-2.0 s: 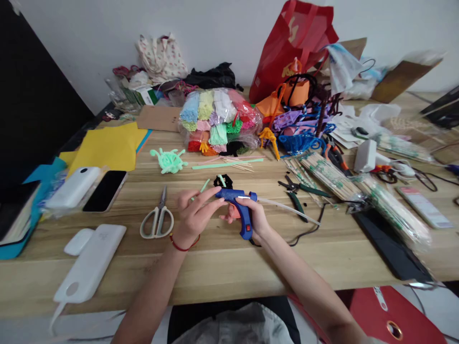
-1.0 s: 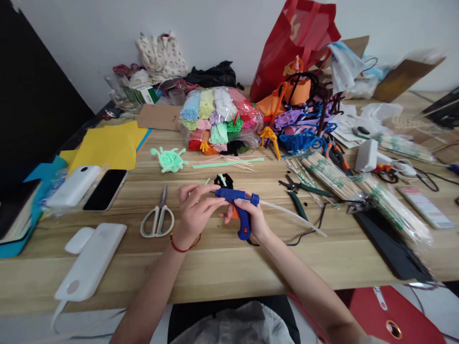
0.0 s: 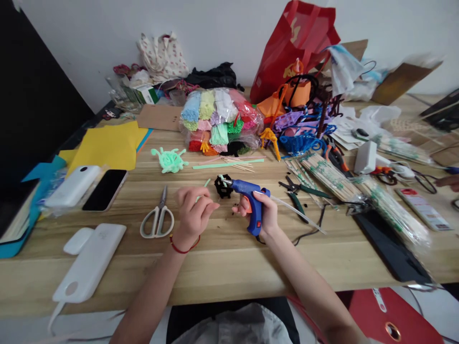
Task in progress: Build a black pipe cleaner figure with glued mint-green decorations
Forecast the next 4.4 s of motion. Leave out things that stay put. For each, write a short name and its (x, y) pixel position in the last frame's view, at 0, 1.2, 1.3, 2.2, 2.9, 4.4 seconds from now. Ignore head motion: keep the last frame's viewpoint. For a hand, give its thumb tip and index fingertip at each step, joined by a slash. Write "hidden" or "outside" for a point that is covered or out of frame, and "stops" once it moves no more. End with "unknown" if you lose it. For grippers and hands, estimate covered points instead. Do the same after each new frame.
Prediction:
blue hot glue gun: (253, 196) (242, 204) (241, 204) (240, 204) (241, 208) (247, 202)
left hand: (215, 204)/(211, 207) (216, 196)/(217, 198) (216, 197)/(216, 199) (217, 198)/(217, 200) (219, 203)/(219, 205) (227, 206)/(227, 205)
right hand: (252, 192)/(248, 204) (242, 207)/(234, 199) (243, 205)/(234, 203) (243, 204)/(238, 216) (244, 207)/(238, 216) (249, 198)/(247, 208)

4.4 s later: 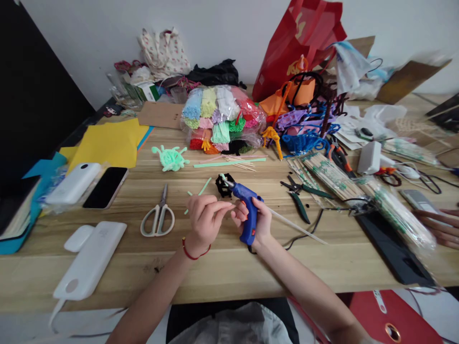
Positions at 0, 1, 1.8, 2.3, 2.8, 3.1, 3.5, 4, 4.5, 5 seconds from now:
blue hot glue gun: (249, 202) (299, 178) (292, 176) (274, 180) (271, 181) (264, 183) (261, 187) (257, 188) stops
left hand: (229, 206)/(228, 205) (178, 180)/(180, 184) (227, 192)/(221, 185) (228, 191)/(226, 190) stops
right hand: (251, 198)/(249, 208) (308, 176)/(304, 175) (302, 174)/(294, 175) (280, 176)/(273, 182) (275, 178)/(267, 183) (263, 182)/(261, 182) (257, 185)/(263, 187) (252, 186)/(261, 188) stops

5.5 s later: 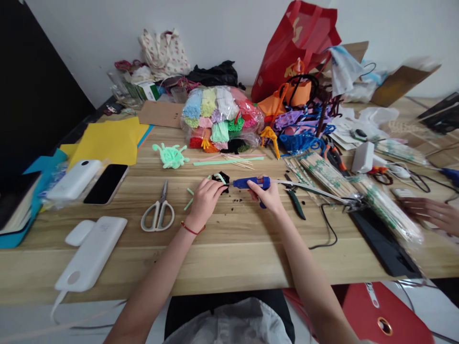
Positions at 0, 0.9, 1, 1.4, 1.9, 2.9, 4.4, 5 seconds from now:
left hand: (226, 190)/(226, 188) (226, 190)/(225, 188) (226, 190)/(225, 188) (226, 190)/(225, 188) (226, 190)/(226, 188) (226, 190)/(225, 186) (206, 181)/(211, 175) (206, 179)/(205, 180)
right hand: (248, 182)/(257, 187) (248, 182)/(257, 191) (248, 182)/(258, 190) (248, 182)/(257, 188) (246, 186)/(257, 186) (243, 196)/(254, 190) (248, 180)/(245, 184) (246, 182)/(250, 191)

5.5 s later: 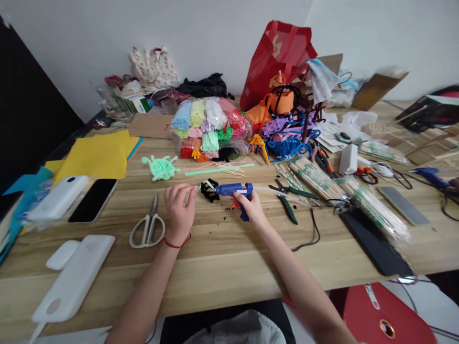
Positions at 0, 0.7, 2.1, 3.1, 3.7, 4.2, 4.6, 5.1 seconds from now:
blue hot glue gun: (238, 193) (237, 194) (238, 192) (237, 194) (231, 196) (226, 201) stops
left hand: (196, 191)/(196, 190) (196, 193)/(196, 191) (197, 193)/(198, 192) (203, 203)/(205, 193) (215, 206)/(221, 199) (211, 205)/(217, 202) (212, 202)/(211, 201) (209, 206)/(210, 203)
right hand: (234, 192)/(239, 196) (234, 192)/(238, 197) (233, 192)/(238, 196) (231, 193)/(237, 198) (231, 196)/(234, 197) (226, 200)/(228, 202) (222, 203)/(225, 201) (224, 200)/(223, 205)

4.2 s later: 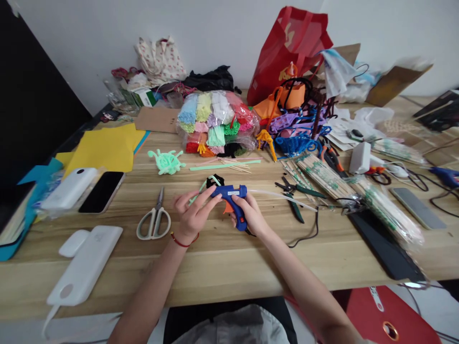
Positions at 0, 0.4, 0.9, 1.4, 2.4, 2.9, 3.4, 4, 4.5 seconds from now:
left hand: (217, 201)/(223, 198) (218, 197)/(217, 197) (215, 202)/(216, 199) (219, 198)/(218, 198) (219, 199)/(216, 198) (216, 198)/(209, 203) (214, 200)/(212, 201) (213, 198)/(218, 192) (205, 203)/(215, 200)
right hand: (232, 196)/(233, 198) (228, 199)/(231, 197) (231, 196)/(229, 201) (227, 201)/(230, 200) (230, 198)/(230, 198) (235, 190)/(229, 196) (239, 188)/(232, 194) (237, 189)/(227, 197) (231, 192)/(225, 203)

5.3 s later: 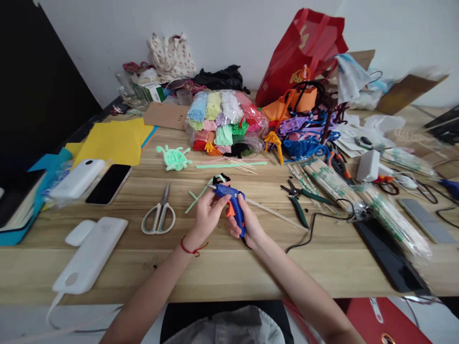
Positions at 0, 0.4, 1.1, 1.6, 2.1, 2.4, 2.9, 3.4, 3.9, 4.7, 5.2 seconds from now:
blue hot glue gun: (232, 199) (232, 198) (227, 203) (229, 202) (227, 202) (226, 203) (224, 204) (230, 201) stops
left hand: (230, 196)/(230, 184) (229, 197)/(230, 184) (230, 200)/(223, 193) (234, 209)/(226, 191) (227, 200)/(224, 191) (228, 201)/(222, 194) (228, 197)/(222, 196) (229, 198)/(227, 188) stops

